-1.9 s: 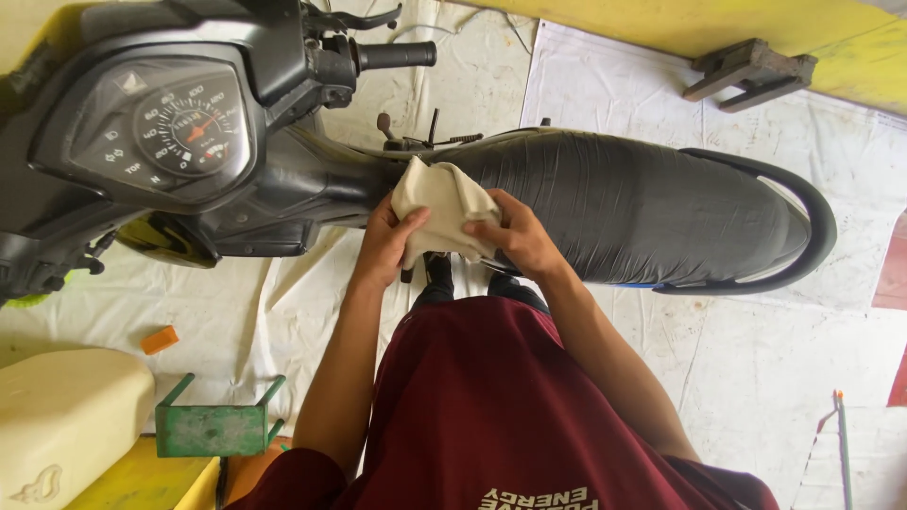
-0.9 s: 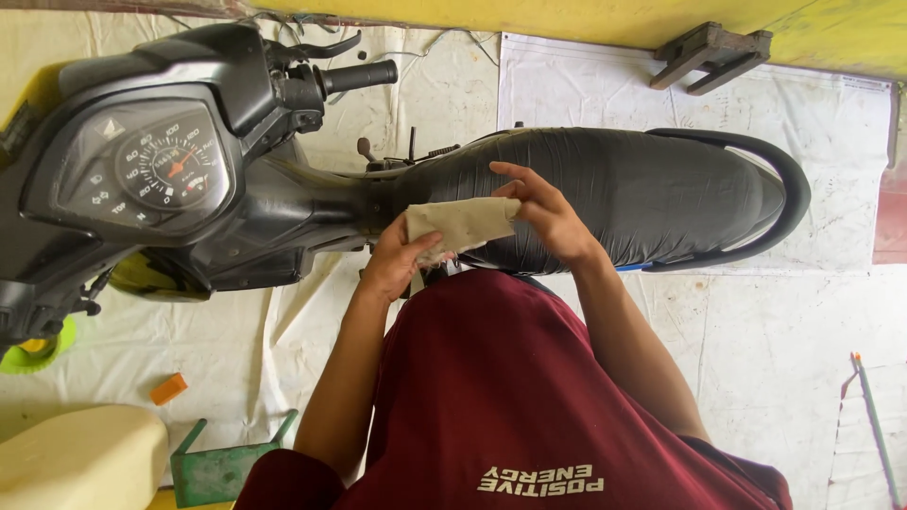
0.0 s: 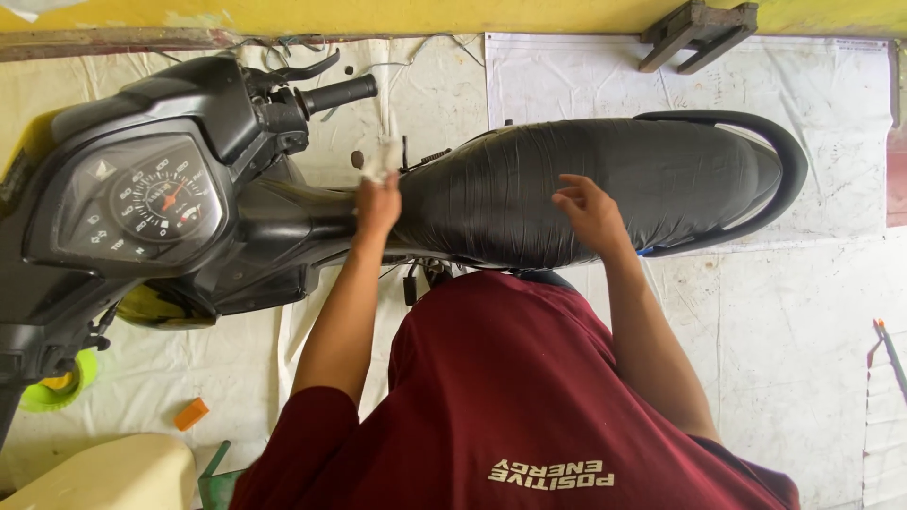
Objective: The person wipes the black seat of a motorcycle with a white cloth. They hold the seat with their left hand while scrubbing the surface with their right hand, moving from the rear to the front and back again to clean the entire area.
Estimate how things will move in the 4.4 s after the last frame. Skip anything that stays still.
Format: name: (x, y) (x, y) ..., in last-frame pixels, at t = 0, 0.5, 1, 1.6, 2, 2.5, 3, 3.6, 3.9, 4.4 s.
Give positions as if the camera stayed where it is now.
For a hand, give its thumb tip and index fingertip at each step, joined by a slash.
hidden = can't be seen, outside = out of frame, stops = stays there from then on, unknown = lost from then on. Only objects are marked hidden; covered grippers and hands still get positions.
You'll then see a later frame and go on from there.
white cloth: (380, 160) (503, 189) (605, 131) (612, 100) (461, 218) (533, 87) (475, 77) (529, 94) (463, 275) (597, 74)
left hand: (394, 170)/(386, 163) (496, 173)/(504, 173) (468, 163)/(411, 153) (441, 175)/(396, 164) (439, 175)/(397, 163) (437, 174)/(397, 161) (438, 171)/(399, 158) (436, 173)/(398, 161) (430, 170)/(396, 159) (393, 212)/(374, 206)
right hand: (557, 198)/(563, 177) (602, 166)/(604, 144) (604, 133)/(596, 126) (614, 121)/(631, 89) (471, 247)/(447, 215) (521, 96)/(536, 109) (467, 82)/(475, 93) (517, 112)/(519, 116) (488, 284)/(456, 258) (582, 87)/(586, 97)

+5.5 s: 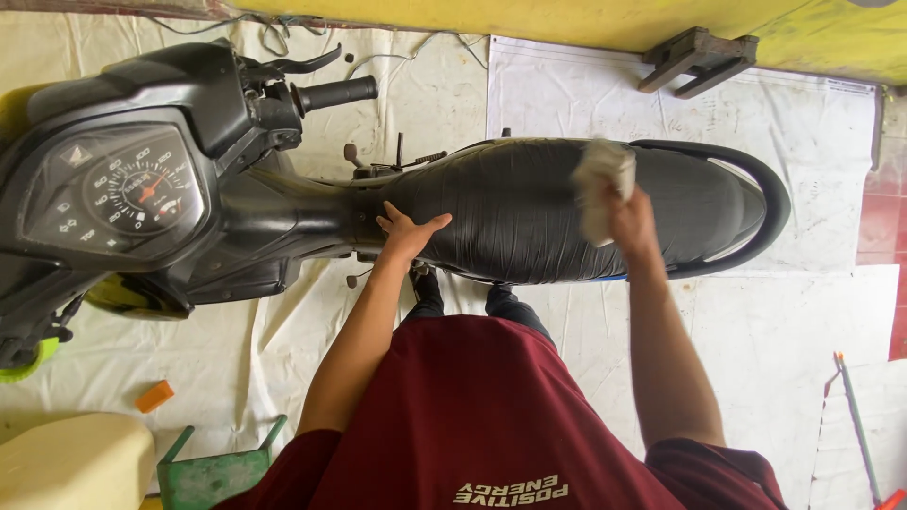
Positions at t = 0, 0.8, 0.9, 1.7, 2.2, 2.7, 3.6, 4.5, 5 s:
white cloth: (602, 184) (547, 142) (533, 113) (656, 119) (520, 258) (560, 264) (618, 246) (690, 258) (684, 203)
left hand: (448, 217)/(381, 204) (449, 219)/(378, 198) (449, 218)/(379, 199) (440, 214)/(369, 188) (446, 236)/(429, 223) (543, 242)/(543, 235) (616, 243)/(613, 232) (694, 245)/(685, 245) (676, 230)/(711, 211)
right hand: (608, 187)/(599, 182) (552, 138)/(542, 142) (530, 124)/(531, 131) (662, 114)/(656, 104) (533, 280)/(516, 250) (583, 256)/(565, 212) (750, 225)/(761, 219) (749, 217)/(753, 230) (754, 219)/(753, 226)

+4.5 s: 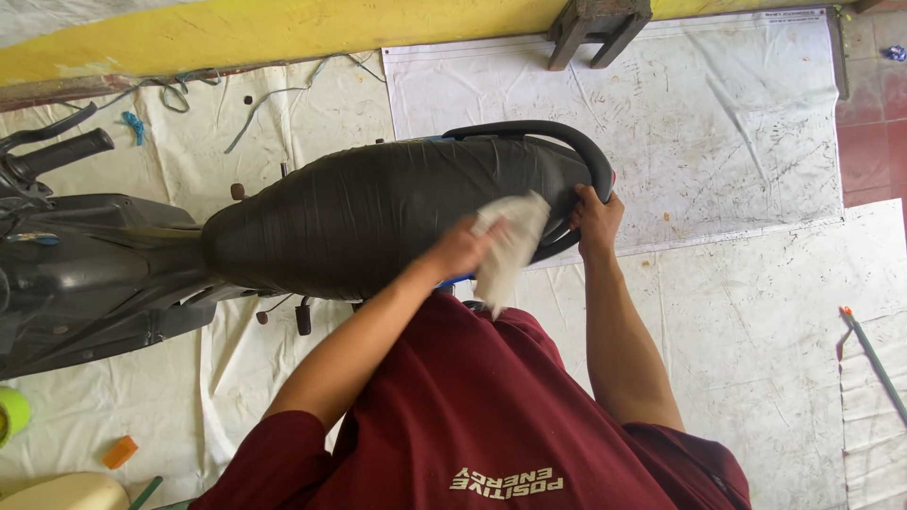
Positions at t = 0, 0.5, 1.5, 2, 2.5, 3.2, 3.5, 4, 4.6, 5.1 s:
white cloth: (509, 241) (498, 183) (539, 161) (531, 200) (429, 257) (364, 272) (489, 132) (274, 271) (353, 191) (341, 260)
left hand: (502, 227)/(507, 228) (500, 212)/(528, 186) (379, 217)/(349, 184) (325, 216)/(285, 202) (298, 228)/(263, 213) (268, 247)/(217, 245) (268, 249)/(223, 246) (221, 271)/(218, 263) (192, 307)/(189, 298) (252, 260)/(231, 242)
right hand: (580, 184)/(586, 197) (584, 185)/(587, 193) (534, 185)/(547, 138) (542, 227)/(528, 183) (460, 273)/(439, 242) (383, 287)/(365, 266) (472, 148)/(477, 126) (264, 300)/(266, 269) (355, 214)/(343, 168) (345, 249)/(342, 243)

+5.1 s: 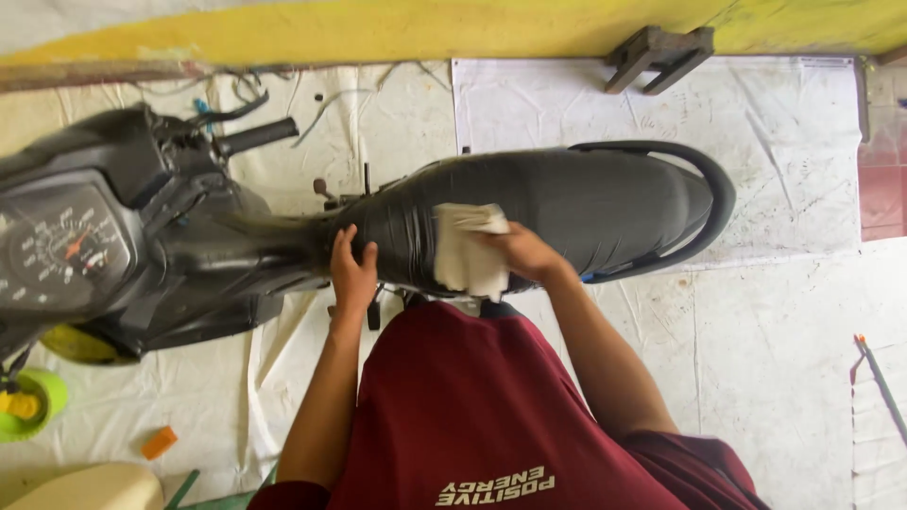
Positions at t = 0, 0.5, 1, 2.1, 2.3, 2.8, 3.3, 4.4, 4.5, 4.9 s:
white cloth: (471, 248) (620, 187) (565, 217) (569, 227) (615, 227) (561, 242) (513, 245) (469, 225) (510, 201) (455, 247)
left hand: (372, 244)/(351, 226) (420, 243)/(355, 217) (418, 251)/(358, 217) (399, 251)/(347, 221) (397, 252)/(347, 221) (394, 253)/(346, 222) (391, 253)/(347, 221) (376, 253)/(345, 223) stops
right hand: (481, 238)/(469, 233) (613, 203)/(621, 167) (575, 245)/(540, 216) (571, 257)/(547, 212) (613, 255)/(587, 220) (569, 269)/(549, 232) (530, 264)/(509, 226) (483, 219)/(478, 217) (512, 192)/(515, 180) (454, 275)/(426, 244)

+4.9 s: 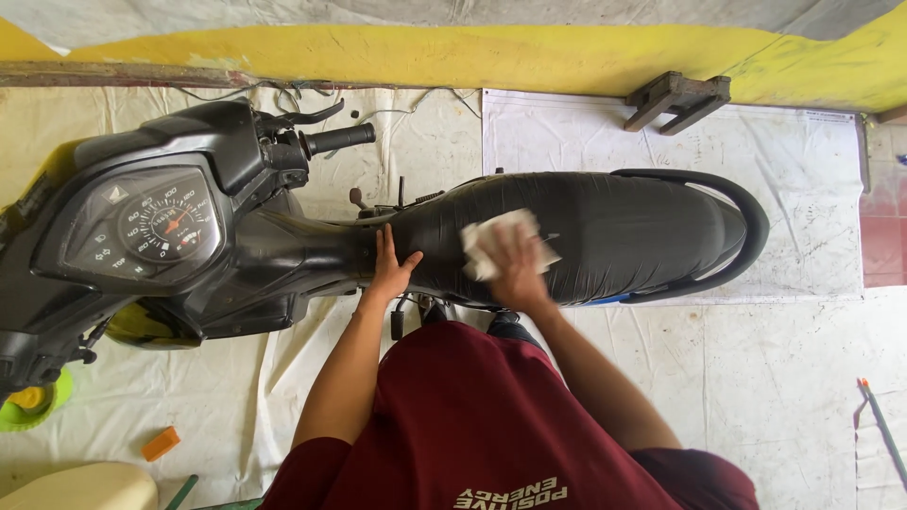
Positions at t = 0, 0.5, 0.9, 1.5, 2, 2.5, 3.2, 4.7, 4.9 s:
white cloth: (503, 245) (602, 217) (677, 222) (667, 206) (744, 190) (685, 206) (602, 223) (741, 224) (688, 227)
left hand: (420, 254)/(385, 223) (419, 253)/(382, 226) (425, 258)/(390, 232) (452, 260)/(391, 220) (445, 261)/(376, 231) (437, 257)/(373, 230) (438, 255)/(372, 230) (441, 281)/(412, 242) (439, 279)/(412, 240)
right hand: (499, 272)/(476, 240) (615, 217)/(611, 213) (656, 230)/(657, 200) (664, 223)/(669, 197) (749, 191)/(753, 178) (691, 216)/(692, 198) (602, 228)/(606, 220) (727, 213)/(745, 198) (678, 239)/(703, 227)

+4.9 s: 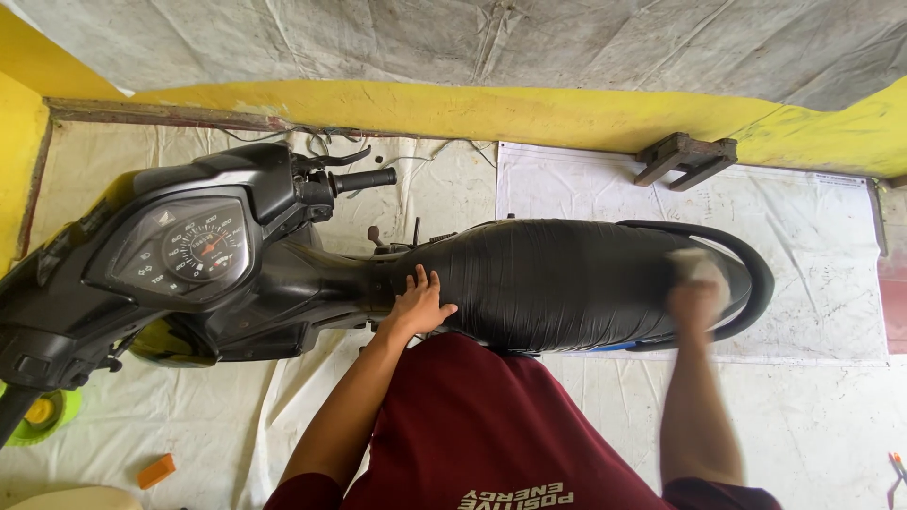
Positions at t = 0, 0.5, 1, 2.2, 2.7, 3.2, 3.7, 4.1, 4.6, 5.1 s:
white cloth: (697, 272) (606, 279) (660, 262) (542, 285) (540, 284) (597, 285) (688, 275) (572, 282) (574, 288) (720, 280)
left hand: (455, 309)/(431, 270) (462, 301)/(406, 254) stops
right hand: (687, 283)/(712, 273) (623, 286)/(623, 290) (627, 272)/(638, 248) (526, 312)/(526, 280) (522, 307)/(522, 282) (625, 279)/(615, 276) (674, 277)/(691, 272) (553, 300)/(554, 270) (603, 274)/(592, 267) (711, 289)/(724, 268)

